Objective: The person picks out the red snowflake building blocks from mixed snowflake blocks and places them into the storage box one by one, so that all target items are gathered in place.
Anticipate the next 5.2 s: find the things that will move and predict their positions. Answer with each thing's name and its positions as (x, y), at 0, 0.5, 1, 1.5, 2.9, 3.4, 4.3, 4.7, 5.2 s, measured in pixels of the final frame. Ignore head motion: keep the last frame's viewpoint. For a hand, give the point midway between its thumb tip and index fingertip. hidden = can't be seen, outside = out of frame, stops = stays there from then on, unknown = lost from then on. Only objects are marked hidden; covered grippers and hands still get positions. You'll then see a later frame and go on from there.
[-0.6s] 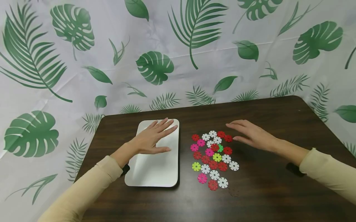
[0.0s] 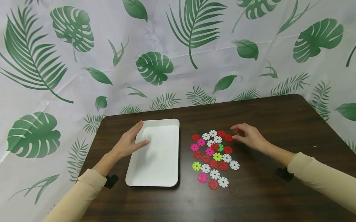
red snowflake block: (228, 138) (228, 138) (228, 137) (229, 137) (205, 131) (170, 128) (150, 132) stops
left hand: (147, 132) (138, 137) (137, 140) (137, 142) stops
right hand: (234, 133) (232, 136) (231, 137) (231, 138) (209, 130) (173, 126) (154, 130) stops

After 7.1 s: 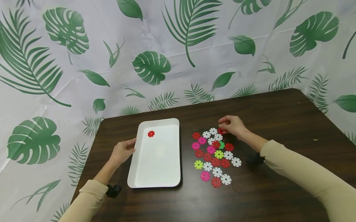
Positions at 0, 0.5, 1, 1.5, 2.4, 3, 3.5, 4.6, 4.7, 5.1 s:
red snowflake block: (221, 131) (221, 131) (222, 131) (221, 130) (221, 130) (195, 125) (160, 131) (148, 143) stops
right hand: (221, 124) (224, 129) (224, 130) (225, 130) (225, 127) (197, 123) (163, 130) (151, 140) stops

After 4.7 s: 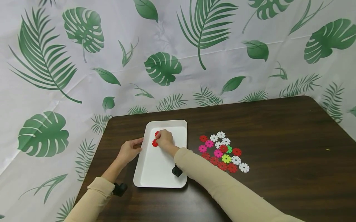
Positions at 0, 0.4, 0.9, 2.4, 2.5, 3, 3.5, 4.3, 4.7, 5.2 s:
right hand: (159, 140) (160, 140) (161, 139) (180, 133) (185, 133) (211, 132) (233, 139) (238, 149) (238, 151) (239, 152)

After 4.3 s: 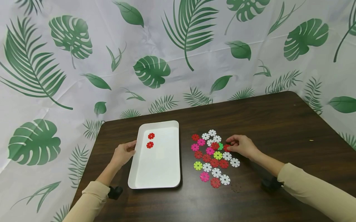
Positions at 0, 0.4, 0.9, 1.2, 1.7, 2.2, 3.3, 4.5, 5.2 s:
red snowflake block: (228, 148) (228, 148) (228, 148) (228, 147) (227, 146) (215, 142) (165, 140) (147, 153) (148, 153)
right hand: (228, 145) (228, 148) (229, 148) (230, 147) (229, 145) (217, 140) (167, 138) (149, 150) (150, 150)

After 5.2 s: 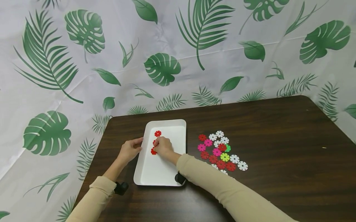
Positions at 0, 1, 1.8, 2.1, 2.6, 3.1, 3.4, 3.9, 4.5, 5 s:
right hand: (157, 148) (156, 146) (164, 142) (175, 138) (195, 136) (210, 136) (216, 137) (221, 139) (224, 144) (223, 146)

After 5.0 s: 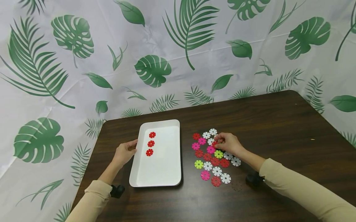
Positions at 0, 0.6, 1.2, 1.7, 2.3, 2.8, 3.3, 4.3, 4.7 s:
red snowflake block: (215, 145) (216, 144) (216, 145) (216, 145) (214, 143) (197, 139) (175, 145) (152, 159) (148, 162)
right hand: (217, 143) (217, 144) (217, 144) (217, 143) (215, 141) (199, 139) (177, 142) (154, 157) (150, 159)

